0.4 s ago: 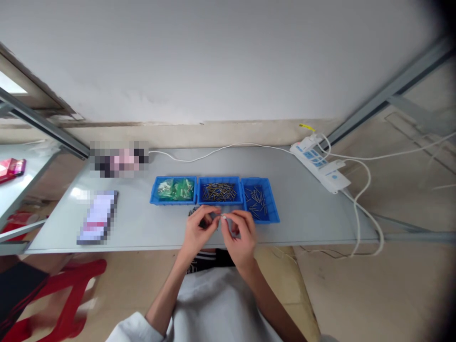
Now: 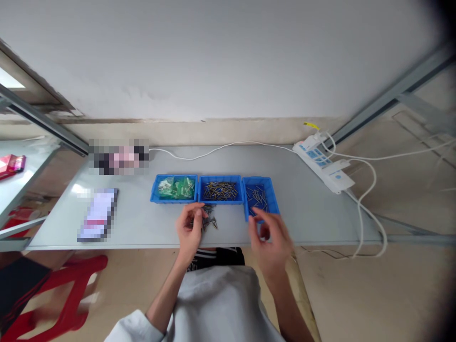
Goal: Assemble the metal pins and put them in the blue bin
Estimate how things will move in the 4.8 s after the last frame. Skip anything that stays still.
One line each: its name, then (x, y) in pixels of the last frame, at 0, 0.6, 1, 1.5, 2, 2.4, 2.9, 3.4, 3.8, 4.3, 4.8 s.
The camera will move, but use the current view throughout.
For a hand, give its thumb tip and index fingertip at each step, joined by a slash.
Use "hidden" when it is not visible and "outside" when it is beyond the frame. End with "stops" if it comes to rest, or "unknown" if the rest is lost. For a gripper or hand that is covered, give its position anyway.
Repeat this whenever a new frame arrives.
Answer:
small metal pin: hidden (215, 219) (214, 216) (218, 211) (217, 211) (219, 213) (219, 213) (216, 194) hidden hidden hidden
left hand: (200, 210)/(203, 207) (202, 209)/(208, 210) (208, 210)/(213, 211) (215, 213)/(216, 212) (217, 213)/(217, 215) (216, 214)/(218, 214) (217, 214)/(218, 215) (200, 207)/(205, 206) (204, 207)/(208, 207) (213, 215)/(219, 210) (213, 211)/(217, 211)
right hand: (252, 218)/(250, 209) (218, 221)/(220, 225) (218, 217)/(220, 222) (221, 214)/(219, 215) (221, 215)/(217, 215) (224, 214)/(220, 210) (222, 216)/(220, 212) (218, 197)/(217, 191) (221, 219)/(219, 221) (220, 213)/(220, 216) (219, 220)/(216, 216)

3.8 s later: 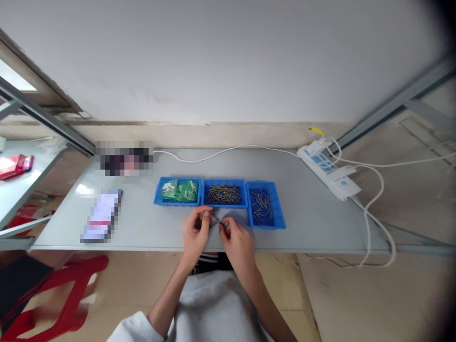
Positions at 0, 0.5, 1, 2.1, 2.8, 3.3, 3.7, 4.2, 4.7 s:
small metal pin: (219, 222) (223, 215) (218, 215) (219, 202) hidden hidden hidden hidden hidden
small metal pin: hidden hidden hidden hidden (212, 227) (216, 223) (221, 216) (212, 213) (220, 218)
left hand: (207, 211)/(211, 210) (217, 219)/(223, 215) (217, 215)/(220, 215) (209, 212)/(212, 207) (197, 210)/(202, 210) (200, 210)/(205, 210) (219, 217)/(220, 214) (209, 213)/(211, 213) (219, 219)/(215, 215)
right hand: (224, 224)/(222, 225) (224, 217)/(224, 220) (223, 224)/(219, 220) (222, 204)/(219, 200) (219, 227)/(215, 230) (222, 224)/(219, 227) (223, 219)/(220, 219) stops

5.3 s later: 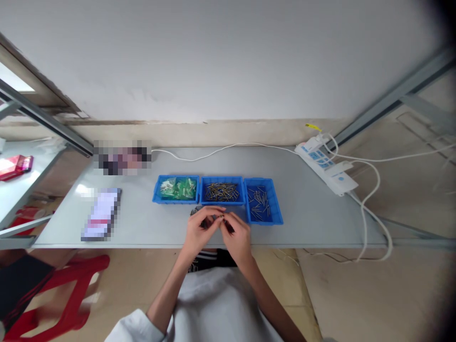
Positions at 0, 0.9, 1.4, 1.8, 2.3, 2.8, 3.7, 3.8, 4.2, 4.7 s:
small metal pin: (222, 218) (218, 198) hidden hidden hidden hidden hidden hidden hidden hidden
small metal pin: hidden hidden (215, 224) (217, 221) (214, 220) (219, 213) stops
left hand: (221, 217)/(222, 217) (207, 210)/(210, 205) (198, 207)/(203, 208) (201, 207)/(206, 208) (201, 207)/(207, 208) (216, 214)/(219, 213) stops
right hand: (223, 218)/(216, 222) (221, 200)/(220, 196) (216, 222)/(215, 223) (219, 221)/(218, 224) (220, 222)/(218, 227) (222, 214)/(221, 218) (225, 215)/(220, 212) (224, 215)/(219, 212) (225, 216)/(220, 213) (220, 217)/(219, 214)

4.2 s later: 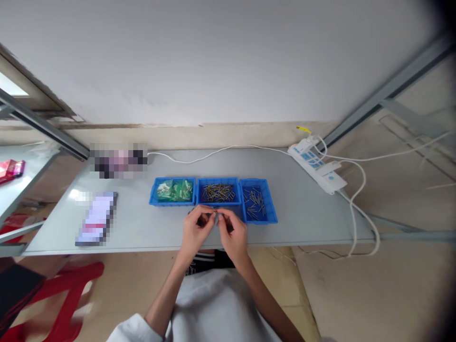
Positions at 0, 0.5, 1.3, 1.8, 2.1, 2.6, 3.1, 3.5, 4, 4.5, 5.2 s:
small metal pin: hidden hidden (209, 220) (213, 214) (216, 214) (215, 213) (217, 214) (213, 206) hidden hidden hidden
left hand: (214, 214)/(214, 215) (213, 216)/(214, 216) (186, 210)/(191, 210) (203, 211)/(207, 209) (214, 215)/(217, 215) (214, 216)/(214, 217) (215, 216)/(216, 217) (210, 212)/(211, 211) (191, 209)/(196, 210) (193, 207)/(198, 209) (194, 207)/(199, 209)
right hand: (221, 216)/(216, 214) (217, 218)/(216, 215) (211, 221)/(208, 220) (218, 217)/(217, 219) (218, 217)/(217, 218) (221, 217)/(218, 216) (222, 218)/(219, 215) (217, 207)/(214, 206) (216, 219)/(212, 213) (217, 220)/(213, 211) (218, 221)/(214, 222)

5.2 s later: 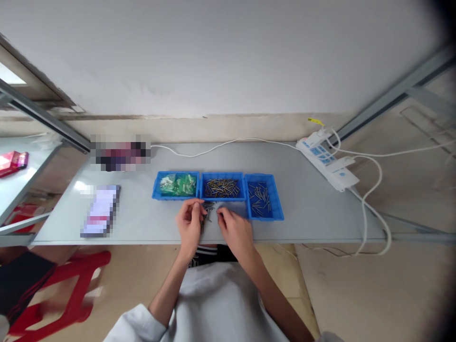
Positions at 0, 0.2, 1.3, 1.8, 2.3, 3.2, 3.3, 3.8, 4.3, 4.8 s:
small metal pin: (218, 212) (221, 212) (219, 210) (221, 209) (240, 211) hidden hidden hidden hidden hidden
small metal pin: hidden hidden hidden hidden hidden (209, 221) (209, 220) (216, 214) (215, 214) (221, 213)
left hand: (198, 202)/(202, 204) (198, 202)/(202, 204) (222, 215)/(224, 217) (220, 212)/(221, 214) (207, 211)/(210, 207) (181, 207)/(186, 208) (184, 207)/(189, 208) (214, 214)/(216, 213) (212, 215)/(216, 215) (217, 215)/(221, 214)
right hand: (222, 217)/(218, 217) (222, 215)/(222, 210) (221, 212)/(223, 212) (225, 212)/(220, 209) (244, 211)/(241, 208) (212, 223)/(211, 223) (212, 221)/(212, 225) (219, 218)/(217, 221) (222, 216)/(218, 213) (225, 216)/(220, 213)

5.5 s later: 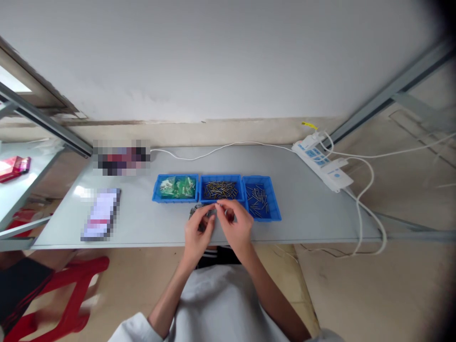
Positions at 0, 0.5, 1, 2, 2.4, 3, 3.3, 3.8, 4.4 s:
small metal pin: hidden hidden (204, 227) (214, 218) stops
left hand: (212, 216)/(214, 209) (187, 213)/(191, 213) (187, 212)/(191, 213) (211, 219)/(216, 217) (217, 221)/(216, 222) (219, 220)/(222, 220) (217, 217)/(222, 215) stops
right hand: (220, 203)/(216, 202) (207, 228)/(204, 222) (207, 232)/(204, 224) (217, 220)/(216, 220) (222, 220)/(222, 220) (220, 221)/(217, 219) (220, 219)/(217, 213) (223, 218)/(219, 209) (220, 219)/(217, 216)

